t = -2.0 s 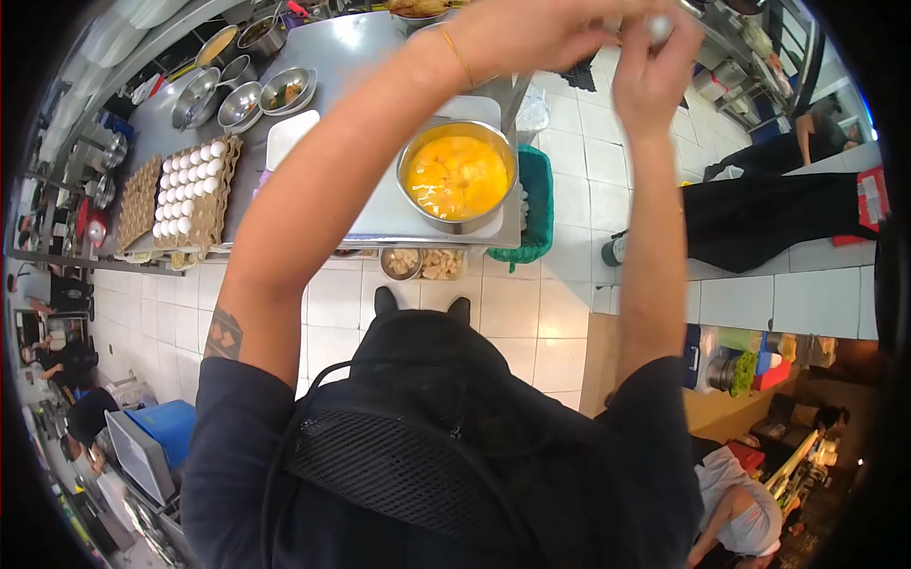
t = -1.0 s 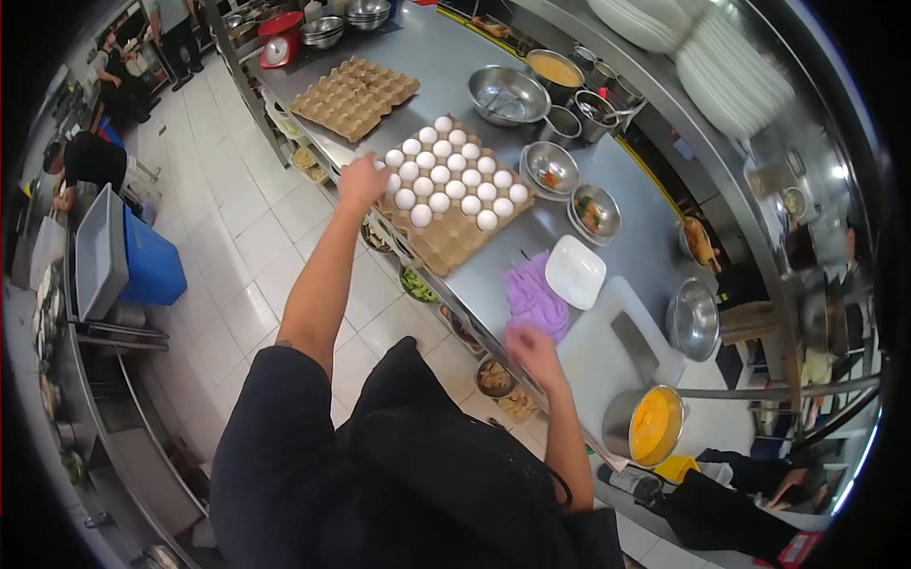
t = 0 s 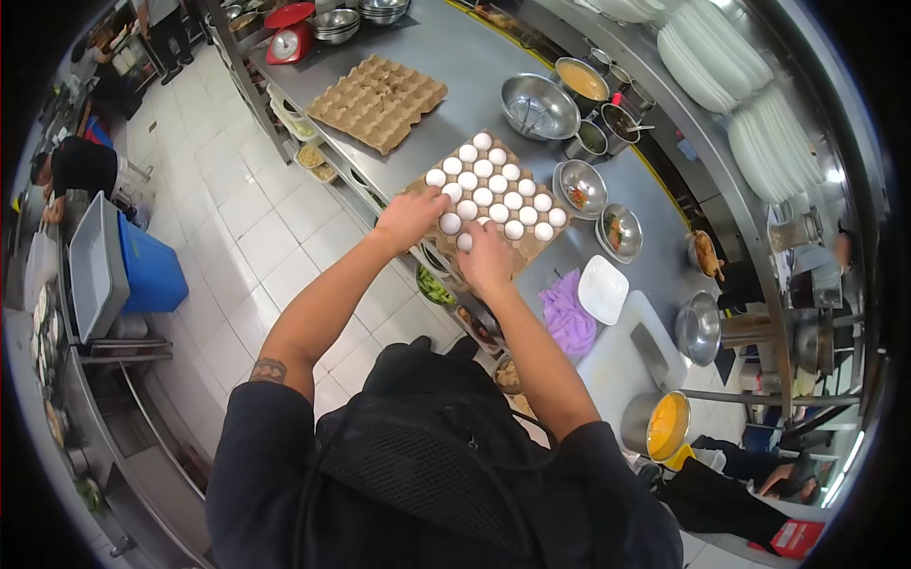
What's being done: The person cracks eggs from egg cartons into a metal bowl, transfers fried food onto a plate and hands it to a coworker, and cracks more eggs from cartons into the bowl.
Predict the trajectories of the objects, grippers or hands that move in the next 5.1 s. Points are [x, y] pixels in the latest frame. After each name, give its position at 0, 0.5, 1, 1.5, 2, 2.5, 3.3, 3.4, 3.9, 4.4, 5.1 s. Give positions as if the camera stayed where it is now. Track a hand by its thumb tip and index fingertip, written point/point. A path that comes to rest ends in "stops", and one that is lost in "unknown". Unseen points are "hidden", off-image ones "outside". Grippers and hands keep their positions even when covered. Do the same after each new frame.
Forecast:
handful of white eggs: [424, 202] [409, 220] [452, 205] [650, 385] [682, 420] [680, 427] [680, 429] [677, 436] [679, 432] [694, 417] [691, 429]
handful of white eggs: [470, 238] [552, 255] [534, 343] [684, 425] [687, 435] [682, 442] [601, 484] [591, 488] [690, 443] [687, 449] [611, 474]
left hand: [427, 217]/[447, 199] [415, 201]/[417, 189] [464, 214]/[453, 198] [650, 396]/[662, 377] [683, 428]/[693, 415] [684, 436]/[682, 423] [689, 429]/[694, 413] [683, 441]/[690, 423] [681, 440]/[690, 425] [692, 431]/[700, 421] [699, 433]/[708, 420]
right hand: [459, 247]/[471, 220] [576, 239]/[556, 226] [554, 325]/[543, 323] [685, 415]/[696, 413] [705, 431]/[702, 422] [692, 438]/[690, 431] [558, 506]/[552, 505] [605, 485]/[603, 481] [698, 440]/[702, 428] [704, 433]/[698, 430] [623, 463]/[626, 459]

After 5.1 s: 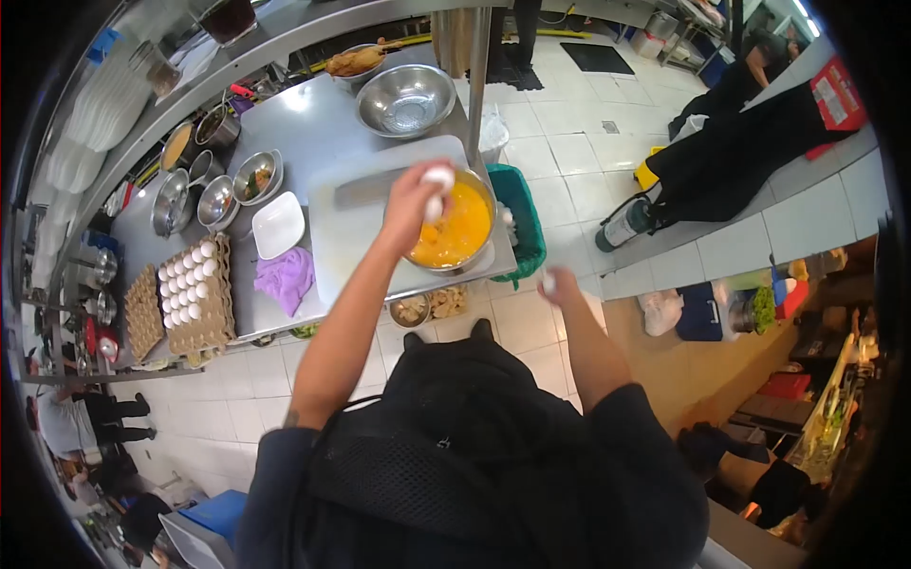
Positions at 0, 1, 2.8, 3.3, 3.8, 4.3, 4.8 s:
handful of white eggs: [436, 192] [428, 206] [440, 209] [433, 214] [433, 204] [441, 113] hidden
handful of white eggs: [549, 283] [454, 219] [542, 253] [444, 197] [461, 199] [495, 118] [475, 155]
left hand: [448, 180]/[453, 152] [435, 213]/[430, 179] [449, 214]/[439, 195] [451, 221]/[441, 193] [429, 205]/[438, 184] [438, 123]/[470, 74] [415, 187]/[410, 166]
right hand: [538, 264]/[544, 255] [436, 200]/[434, 193] [548, 246]/[546, 237] [435, 203]/[442, 172] [440, 202]/[440, 191] [470, 112]/[472, 89] [551, 340]/[548, 342]

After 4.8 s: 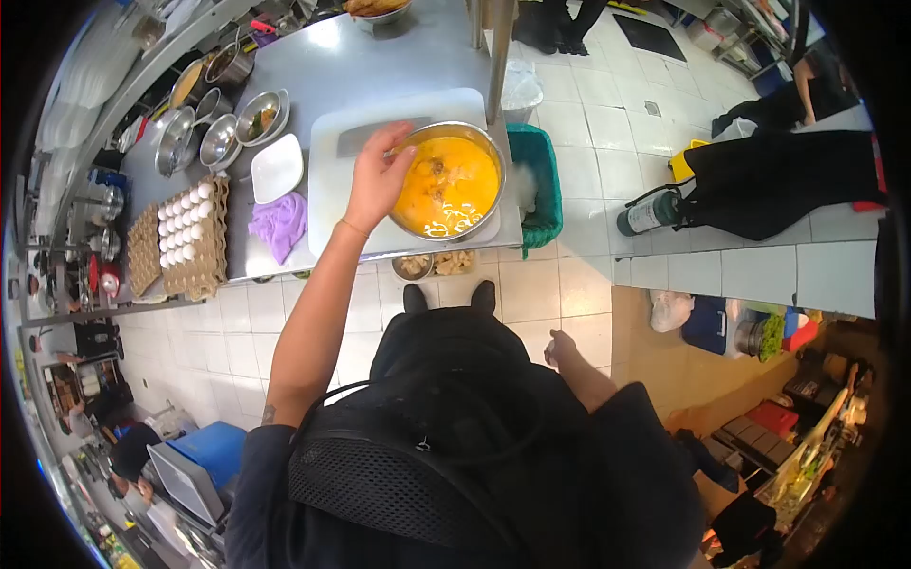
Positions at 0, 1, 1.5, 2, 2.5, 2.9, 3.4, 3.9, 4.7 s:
purple cloth: [279, 225] [279, 225] [279, 225] [279, 225] [279, 225] [273, 222] [267, 238] [246, 206] [255, 236]
fried food pieces: hidden hidden [414, 39] [414, 39] [414, 39] [414, 39] [414, 39] [435, 40] [426, 40]
handful of white eggs: [474, 120] [448, 169] [445, 169] [408, 56] [525, 172] hidden hidden hidden hidden
left hand: [415, 143]/[413, 119] [451, 177]/[464, 149] [439, 170]/[449, 161] [396, 71]/[428, 25] [495, 123]/[497, 66] [291, 238]/[290, 224] [269, 265]/[266, 256] [252, 211]/[251, 201] [258, 237]/[257, 232]
right hand: [551, 320]/[548, 322] [452, 134]/[462, 147] [450, 173]/[449, 157] [466, 64]/[446, 40] [558, 238]/[571, 205] [542, 140]/[541, 126] [280, 257]/[276, 247] [445, 40]/[452, 29] [470, 45]/[470, 30]

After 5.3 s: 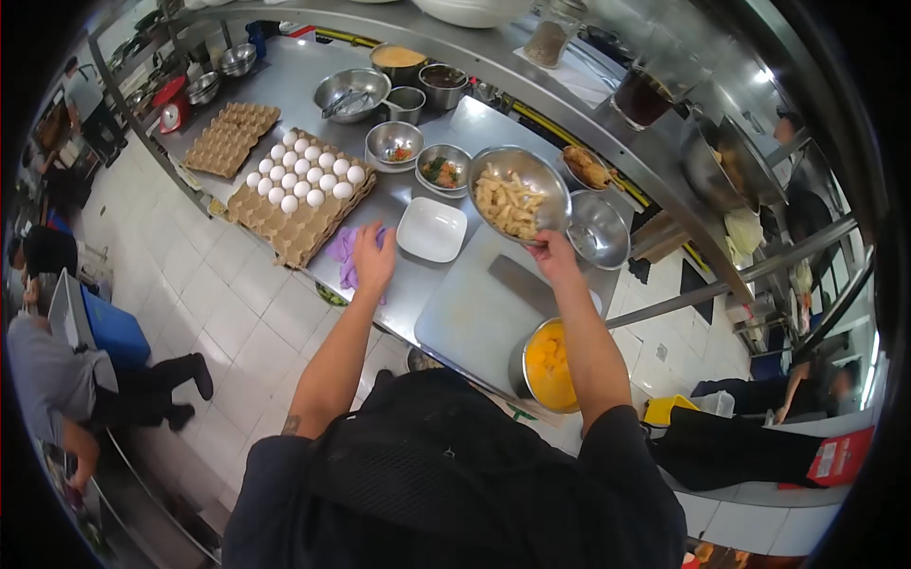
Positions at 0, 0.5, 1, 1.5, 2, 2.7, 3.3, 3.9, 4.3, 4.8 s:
white square plate: [431, 229] [431, 229] [431, 229] [431, 229] [431, 229] [431, 229] [431, 229] [431, 230] [435, 232] [421, 195]
metal colander bowl: [520, 193] [513, 186] [446, 189] [458, 174] [521, 165] [597, 219] [588, 225] stops
fried food pieces: [508, 202] [513, 192] [437, 220] [435, 226] [435, 226] [435, 226] [435, 226] [430, 226] [430, 228] [411, 189]
left hand: [391, 226]/[380, 217] [387, 234]/[377, 224] [390, 208]/[394, 210] [402, 202]/[415, 205] [387, 206]/[388, 202] [364, 248]/[363, 249] [361, 247]/[361, 249] [328, 284]/[319, 273] [292, 485]/[295, 487] [239, 425]/[239, 431]
right hand: [538, 228]/[538, 223] [536, 217]/[537, 206] [489, 217]/[488, 211] [502, 199]/[504, 195] [537, 202]/[541, 193] [627, 251]/[629, 242] [609, 245]/[614, 248] [460, 210]/[457, 207] [462, 219]/[455, 217] [460, 175]/[457, 175]

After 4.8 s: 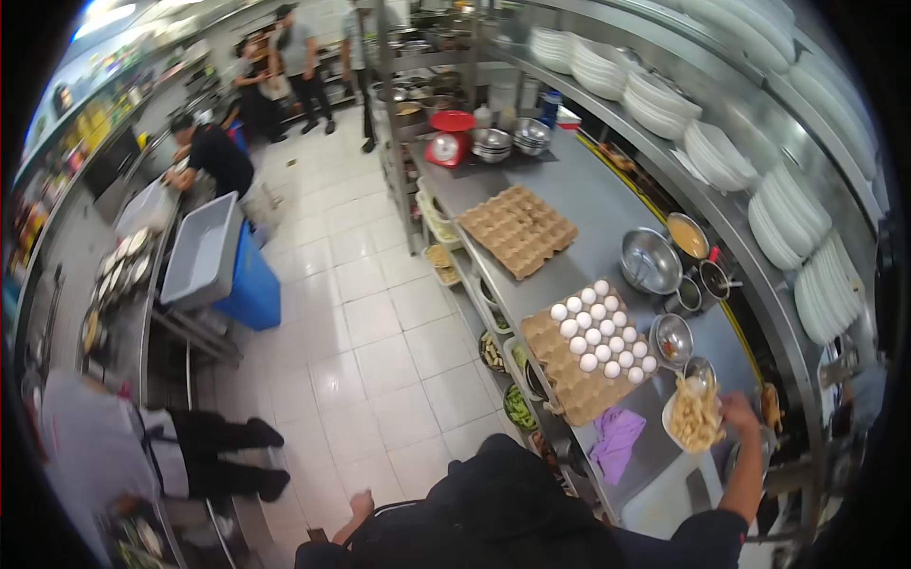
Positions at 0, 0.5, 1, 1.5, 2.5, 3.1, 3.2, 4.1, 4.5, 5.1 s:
white square plate: [695, 417] [558, 233] [348, 153] [291, 108] [257, 80] [254, 87] [254, 87] hidden hidden hidden
fried food pieces: [696, 414] [564, 235] [351, 152] [293, 107] [258, 79] [254, 86] [255, 86] hidden hidden hidden
left hand: [374, 485]/[368, 488] [324, 323]/[323, 329] [310, 364]/[309, 371] [247, 218]/[249, 224] [237, 178]/[239, 182] [262, 187]/[265, 191] [262, 186]/[265, 190] [352, 216]/[355, 218] [281, 265]/[281, 275] [544, 293]/[564, 290]
right hand: [719, 407]/[714, 405] [591, 230]/[587, 228] [363, 139]/[359, 142] [304, 100]/[304, 101] [261, 75]/[263, 74] [256, 81]/[258, 83] [257, 82]/[258, 84] [246, 215]/[250, 218] [264, 266]/[264, 266] [506, 352]/[520, 359]

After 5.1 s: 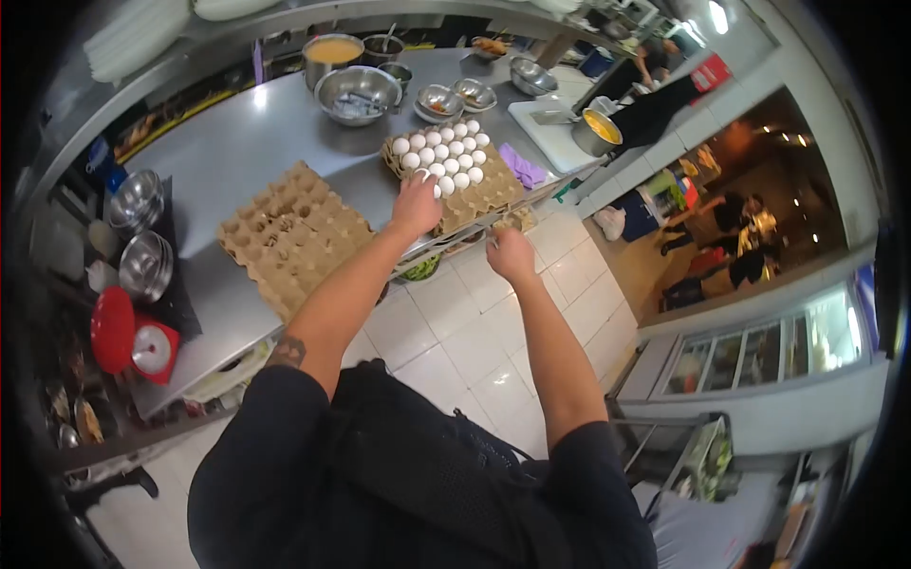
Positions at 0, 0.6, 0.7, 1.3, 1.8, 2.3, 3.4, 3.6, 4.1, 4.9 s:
pair of white eggs: [424, 181] [428, 190] [441, 197] [484, 188] [595, 219] [613, 125] [603, 122] [611, 121] [627, 92] [619, 121]
pair of white eggs: [475, 175] [497, 142] [508, 134] [517, 150] [612, 167] [654, 106] [620, 111] [624, 110] [637, 92] [630, 103]
left hand: [436, 198]/[433, 178] [431, 186]/[423, 177] [435, 183]/[427, 176] [491, 187]/[475, 180] [595, 211]/[575, 207] [618, 126]/[609, 117] [605, 122]/[603, 114] [610, 120]/[610, 112] [624, 97]/[628, 88] [618, 112]/[610, 111]
right hand: [499, 240]/[501, 228] [491, 154]/[486, 146] [488, 140]/[480, 135] [510, 161]/[501, 151] [597, 164]/[588, 159] [640, 110]/[639, 100] [610, 119]/[605, 108] [613, 116]/[610, 105] [624, 96]/[623, 87] [621, 104]/[613, 99]

